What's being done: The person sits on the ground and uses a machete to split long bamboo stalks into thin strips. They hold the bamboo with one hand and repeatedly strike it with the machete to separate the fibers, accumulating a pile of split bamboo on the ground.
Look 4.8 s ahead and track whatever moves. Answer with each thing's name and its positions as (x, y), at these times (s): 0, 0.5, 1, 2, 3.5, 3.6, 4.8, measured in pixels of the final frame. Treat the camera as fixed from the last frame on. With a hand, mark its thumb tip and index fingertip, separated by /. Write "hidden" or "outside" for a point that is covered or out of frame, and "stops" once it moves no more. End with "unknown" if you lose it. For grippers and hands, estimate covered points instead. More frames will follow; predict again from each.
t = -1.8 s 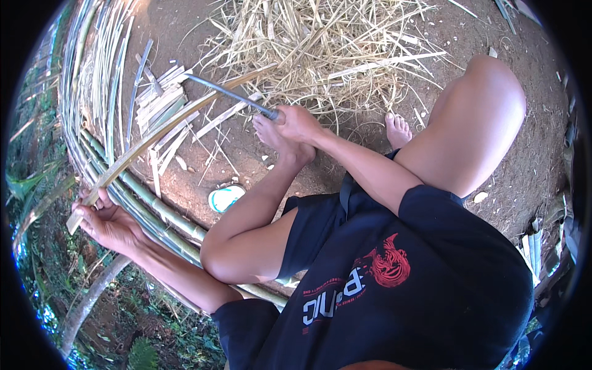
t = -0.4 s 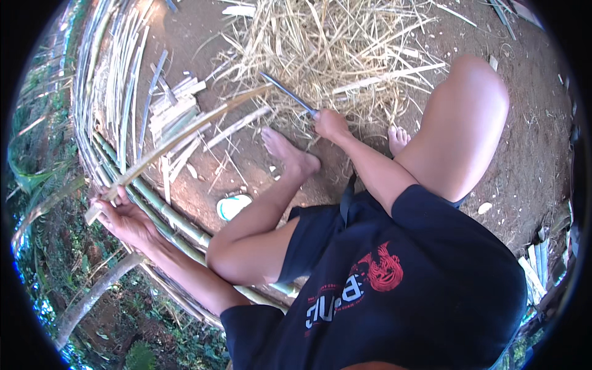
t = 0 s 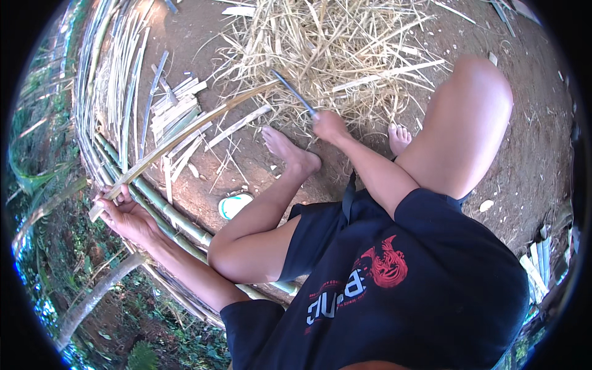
machete with red handle: (302, 101) (275, 104) (263, 108) (281, 99) (240, 116) (237, 117) (277, 98)
bamboo strip with dark outer skin: (181, 137) (184, 134) (183, 134) (165, 143) (175, 145) (175, 145) (182, 142)
left hand: (101, 204)/(102, 194) (103, 203)/(99, 190) (101, 200)/(97, 187) (94, 202)/(80, 191) (92, 234)/(80, 220) (93, 234)/(80, 220) (95, 230)/(86, 218)
right hand: (317, 125)/(316, 123) (298, 131)/(299, 132) (300, 127)/(302, 130) (290, 128)/(300, 129) (275, 141)/(276, 136) (276, 139)/(277, 135) (300, 121)/(300, 116)

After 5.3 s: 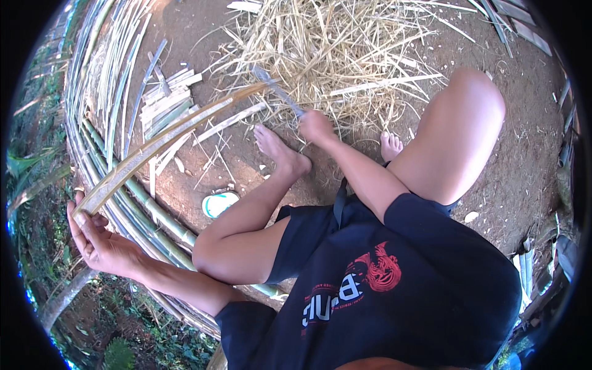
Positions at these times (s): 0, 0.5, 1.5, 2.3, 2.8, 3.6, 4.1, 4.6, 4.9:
machete with red handle: (286, 98) (289, 100) (292, 99) (257, 117) (244, 131) (244, 130) (253, 119) (236, 118) (195, 179)
bamboo strip with dark outer skin: (171, 134) (149, 145) (173, 141) (187, 146) (185, 157) (182, 154) (166, 162) (168, 160) (175, 168)
left hand: (76, 214)/(68, 201) (81, 211)/(73, 200) (86, 223)/(90, 204) (79, 249)/(105, 240) (81, 262)/(110, 254) (80, 235)/(102, 240) (81, 234)/(105, 237) (76, 247)/(83, 231) (77, 271)/(103, 260)
right hand: (305, 123)/(308, 118) (298, 123)/(307, 124) (299, 122)/(306, 131) (286, 148)/(286, 143) (280, 152)/(284, 149) (278, 154)/(282, 146) (278, 149)/(283, 143) (272, 152)/(277, 144) (249, 186)/(246, 167)

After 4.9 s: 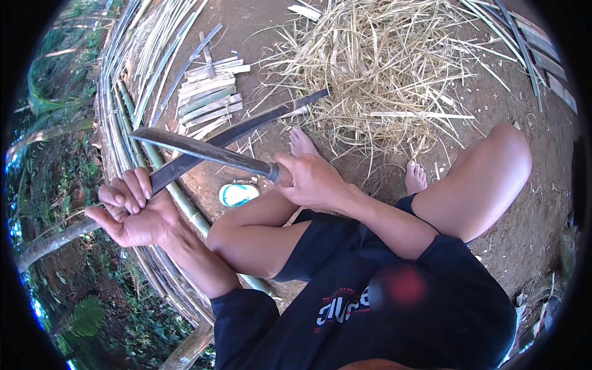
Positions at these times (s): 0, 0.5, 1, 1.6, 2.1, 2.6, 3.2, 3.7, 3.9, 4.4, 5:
machete with red handle: (231, 159) (282, 126) (346, 110) (301, 119) (324, 110) (341, 113) (346, 113) (355, 122) stops
bamboo strip with dark outer skin: (221, 141) (224, 134) (228, 127) (226, 133) (226, 131) (228, 126) (217, 130) (218, 72) (232, 50) (342, 62) (280, 30)
left hand: (85, 215)/(118, 211) (80, 206)/(114, 207) (84, 191)/(111, 194) (90, 189)/(120, 192) (90, 181)/(117, 187) (81, 181)/(107, 183) (34, 205)/(45, 196) unknown
right hand: (282, 180)/(283, 161) (317, 156)/(318, 149) (353, 140)/(353, 143) (323, 152)/(325, 148) (338, 139)/(340, 141) (349, 137)/(352, 137) (335, 132)/(351, 103) (340, 112)/(359, 92) (332, 126)/(340, 125) (353, 121)/(350, 135) (359, 110)/(354, 115)

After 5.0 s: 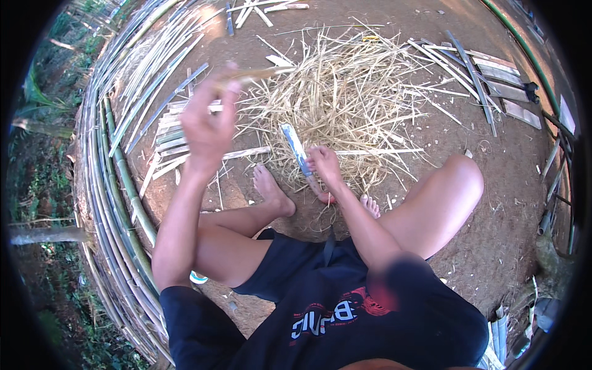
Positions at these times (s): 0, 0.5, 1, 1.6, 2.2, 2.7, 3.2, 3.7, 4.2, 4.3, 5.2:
machete with red handle: (300, 154) (296, 166) (273, 178) (216, 148) (218, 171) (289, 132) (263, 127) (248, 146) (288, 122) (274, 127) (311, 129)
bamboo strip with dark outer skin: (252, 73) (200, 105) (197, 108) (200, 131) (206, 155) (214, 151) (216, 150) (222, 149) (223, 148) (219, 154) (218, 153)
left hand: (231, 93)/(232, 78) (125, 94)/(127, 86) (121, 93)/(124, 86) (128, 136)/(127, 127) (135, 182)/(136, 177) (143, 179)/(143, 177) (139, 178)/(141, 180) (137, 179)/(135, 180) (134, 177)/(133, 179) (132, 183)/(132, 185) (131, 185)/(130, 188)
right hand: (311, 149)/(308, 154) (308, 196)/(318, 185) (325, 206)/(325, 196) (262, 188)/(268, 178) (268, 189)/(270, 184) (307, 166)/(308, 166) (292, 170)/(292, 169) (285, 177)/(284, 175) (308, 162)/(308, 161) (302, 168)/(301, 166) (325, 161)/(325, 160)

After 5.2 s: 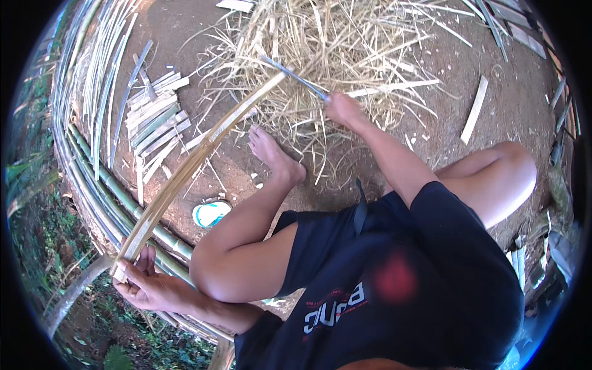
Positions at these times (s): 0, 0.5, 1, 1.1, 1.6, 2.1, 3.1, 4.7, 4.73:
machete with red handle: (305, 82) (293, 97) (306, 100) (313, 101) (309, 101) (291, 104) (264, 126) (279, 122) (300, 114)
bamboo strip with dark outer skin: (194, 160) (194, 171) (195, 175) (197, 179) (199, 178) (201, 172) (196, 186) (199, 182) (197, 181)
left hand: (121, 264)/(122, 259) (121, 275)/(123, 269) (125, 278)/(130, 277) (126, 277)/(129, 274) (128, 281)/(126, 278) (130, 281)/(126, 277) (127, 288)/(127, 283) (123, 290)/(117, 274) (122, 288)/(116, 273)
right hand: (327, 108)/(327, 106) (322, 117)/(324, 116) (326, 123)/(329, 121) (334, 121)/(336, 120) (327, 131)/(328, 130) (315, 134)/(316, 134) (302, 153)/(304, 148) (315, 149)/(315, 141) (323, 142)/(323, 136)

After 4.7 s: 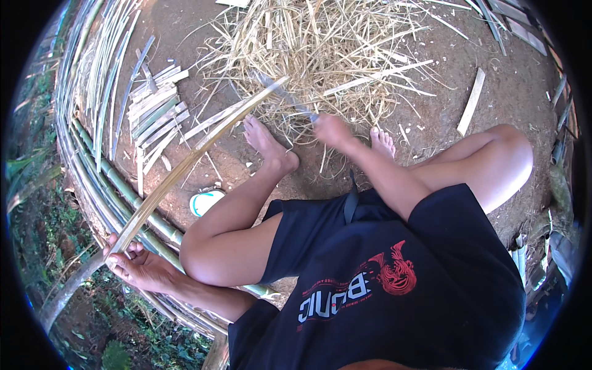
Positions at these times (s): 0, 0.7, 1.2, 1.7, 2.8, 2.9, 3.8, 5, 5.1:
machete with red handle: (294, 103) (297, 105) (299, 99) (296, 97) (317, 92) (304, 97) (282, 109) (288, 102) (268, 112)
left hand: (110, 258)/(107, 246) (111, 260)/(111, 249) (112, 267)/(112, 255) (107, 254)/(109, 242) (110, 245)/(113, 232) (113, 258)/(114, 245) (110, 263)/(107, 249) (110, 261)/(110, 250) (111, 263)/(113, 252)
right hand: (316, 131)/(317, 125) (320, 128)/(323, 128) (319, 127)/(320, 131) (322, 124)/(322, 127) (338, 120)/(339, 123) (323, 125)/(324, 129) (309, 133)/(308, 130) (314, 122)/(314, 128) (302, 134)/(303, 133)

